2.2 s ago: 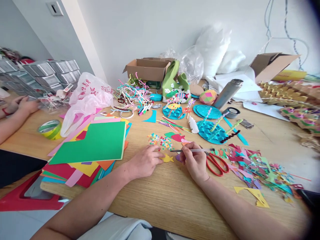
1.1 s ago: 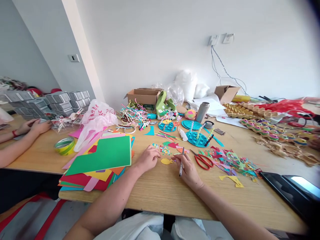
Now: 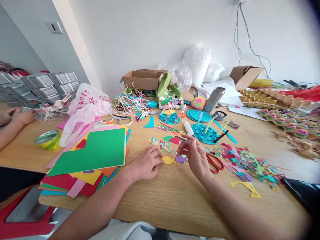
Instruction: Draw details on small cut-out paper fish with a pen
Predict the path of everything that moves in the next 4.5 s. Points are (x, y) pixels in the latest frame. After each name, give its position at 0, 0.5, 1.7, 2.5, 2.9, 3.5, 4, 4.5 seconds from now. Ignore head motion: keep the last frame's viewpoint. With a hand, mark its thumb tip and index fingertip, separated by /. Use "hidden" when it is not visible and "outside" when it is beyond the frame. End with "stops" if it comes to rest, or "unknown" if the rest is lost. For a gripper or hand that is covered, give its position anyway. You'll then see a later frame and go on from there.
slim grey pen: (193, 145) (205, 143) (208, 142) (203, 149) (208, 157) (189, 145) (185, 151) (181, 152)
left hand: (156, 166)/(166, 164) (156, 169)/(166, 165) (153, 159)/(165, 158) (204, 178)/(192, 177) (218, 187)/(199, 189) (165, 176)/(168, 166) (164, 182)/(171, 163) (164, 181)/(170, 163)
right hand: (192, 140)/(181, 138) (208, 137)/(195, 140) (202, 141)/(205, 141) (202, 145)/(203, 147) (210, 155)/(211, 157) (185, 143)/(188, 145) (178, 148)/(182, 152) (172, 151)/(178, 154)

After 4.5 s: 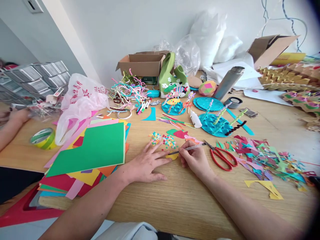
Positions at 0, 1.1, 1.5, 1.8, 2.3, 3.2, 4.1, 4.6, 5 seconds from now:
left hand: (167, 181)/(173, 161) (167, 180)/(171, 161) (167, 180)/(171, 161) (170, 180)/(169, 162) (170, 179)/(164, 169) stops

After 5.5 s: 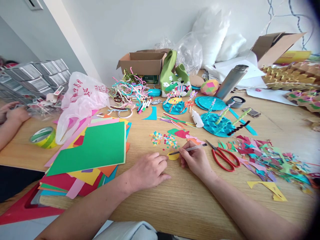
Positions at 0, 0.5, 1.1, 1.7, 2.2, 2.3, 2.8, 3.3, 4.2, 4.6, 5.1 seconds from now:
slim grey pen: (187, 149) (188, 149) (188, 149) (188, 150) (188, 150) (188, 150) (188, 150) (189, 151) (189, 151) (188, 151) (194, 150)
right hand: (177, 148)/(183, 152) (177, 148)/(183, 153) (177, 149)/(183, 153) (177, 149)/(183, 153) (178, 150)/(184, 153) (178, 150)/(184, 154) (178, 150)/(184, 154) (178, 151)/(184, 154) (178, 152)/(184, 154) (178, 153)/(184, 155) (183, 147)/(188, 152)

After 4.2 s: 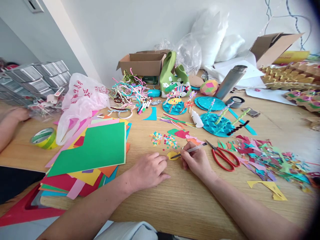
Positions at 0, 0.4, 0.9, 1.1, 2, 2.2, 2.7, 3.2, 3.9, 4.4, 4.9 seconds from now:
left hand: (169, 178)/(164, 169) (168, 178)/(164, 168) (169, 175)/(163, 170) (166, 165)/(160, 165) (168, 172)/(168, 160) (167, 171)/(168, 160) (165, 170)/(167, 160) stops
right hand: (178, 152)/(184, 154) (178, 153)/(184, 155) (183, 147)/(188, 152) (179, 147)/(185, 152) (178, 146)/(184, 151) (176, 146)/(182, 151) (182, 144)/(188, 151) (174, 147)/(181, 151) stops

